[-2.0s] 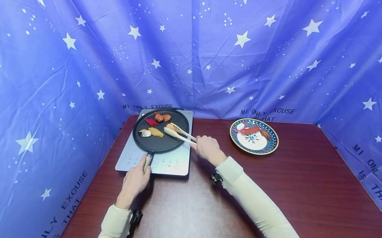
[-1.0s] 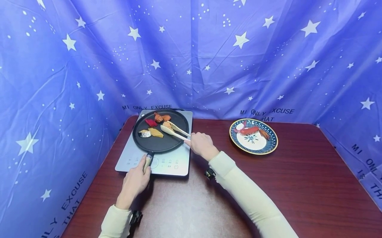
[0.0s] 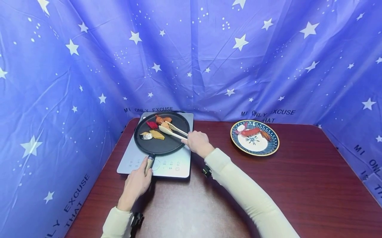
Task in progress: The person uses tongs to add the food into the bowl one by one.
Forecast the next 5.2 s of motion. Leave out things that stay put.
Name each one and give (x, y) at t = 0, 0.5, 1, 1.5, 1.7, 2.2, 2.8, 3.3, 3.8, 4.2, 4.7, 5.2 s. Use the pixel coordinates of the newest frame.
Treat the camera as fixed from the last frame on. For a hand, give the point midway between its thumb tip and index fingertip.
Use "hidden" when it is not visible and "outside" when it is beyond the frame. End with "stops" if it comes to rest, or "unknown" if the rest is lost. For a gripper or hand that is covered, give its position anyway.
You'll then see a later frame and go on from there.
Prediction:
cream-tipped metal tongs: (174, 132) (174, 132) (173, 132) (175, 129) (176, 128) (202, 127) (219, 129) (232, 128) (246, 129) (256, 132) (265, 136) (273, 138)
right hand: (192, 141) (190, 140) (190, 140) (194, 138) (195, 137) (220, 137) (238, 144) (250, 142) (262, 140) (272, 143) (282, 149) (289, 152)

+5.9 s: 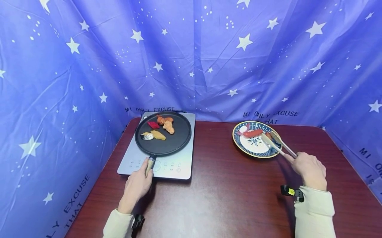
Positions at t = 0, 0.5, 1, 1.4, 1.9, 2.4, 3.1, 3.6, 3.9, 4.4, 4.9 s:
cream-tipped metal tongs: (279, 145) (277, 146) (277, 147) (275, 149) (271, 149) (269, 145) (260, 138) (247, 134) (237, 133) (225, 134) (217, 132)
dark brown meat piece: (269, 138) (269, 138) (267, 138) (265, 140) (259, 139) (257, 135) (248, 128) (234, 124) (224, 123) (212, 124) (204, 122)
right hand: (297, 159) (294, 161) (295, 163) (296, 166) (291, 166) (290, 163) (284, 155) (271, 150) (260, 149) (246, 150) (238, 148)

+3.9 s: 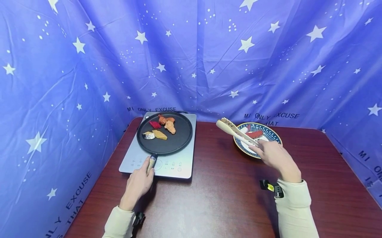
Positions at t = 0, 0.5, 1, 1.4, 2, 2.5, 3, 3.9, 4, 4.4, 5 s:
cream-tipped metal tongs: (238, 134) (226, 135) (218, 132) (210, 135) (198, 139) (191, 141) (186, 142) (183, 140) (181, 139) (178, 135) (174, 133)
dark brown meat piece: (225, 124) (213, 125) (206, 122) (198, 126) (185, 131) (179, 133) (174, 135) (171, 133) (169, 132) (166, 130) (163, 128)
right hand: (260, 150) (247, 150) (239, 149) (232, 151) (219, 153) (212, 154) (206, 155) (203, 152) (202, 150) (198, 146) (193, 143)

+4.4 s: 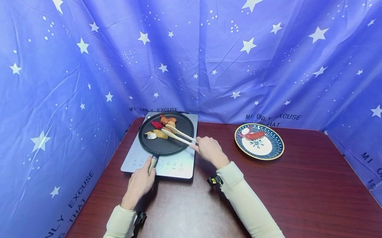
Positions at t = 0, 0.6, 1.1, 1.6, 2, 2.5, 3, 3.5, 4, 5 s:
cream-tipped metal tongs: (180, 136) (176, 133) (174, 132) (173, 131) (178, 128) (211, 127) (237, 133) (253, 138) (256, 141) (272, 146)
right hand: (200, 146) (194, 143) (192, 141) (191, 140) (198, 138) (230, 140) (254, 146) (269, 152) (272, 155) (288, 163)

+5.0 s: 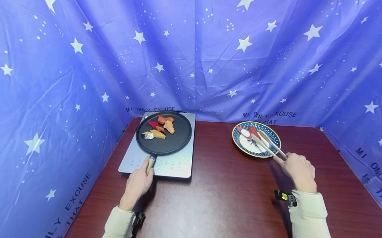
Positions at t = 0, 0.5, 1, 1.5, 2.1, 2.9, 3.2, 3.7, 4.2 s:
right hand: (285, 161) (288, 159) (286, 156) (287, 157) (285, 157) (289, 160) (291, 160) (293, 159) (295, 158)

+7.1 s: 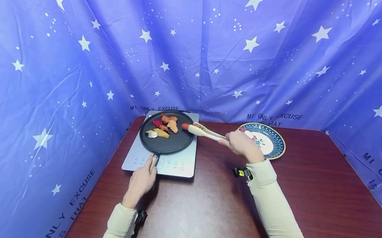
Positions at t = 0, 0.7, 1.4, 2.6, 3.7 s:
cream-tipped metal tongs: (208, 134) (201, 132) (199, 132) (196, 131) (192, 130)
red sausage: (189, 128) (186, 127) (184, 126) (182, 124) (180, 122)
right hand: (229, 145) (222, 143) (216, 143) (213, 142) (209, 140)

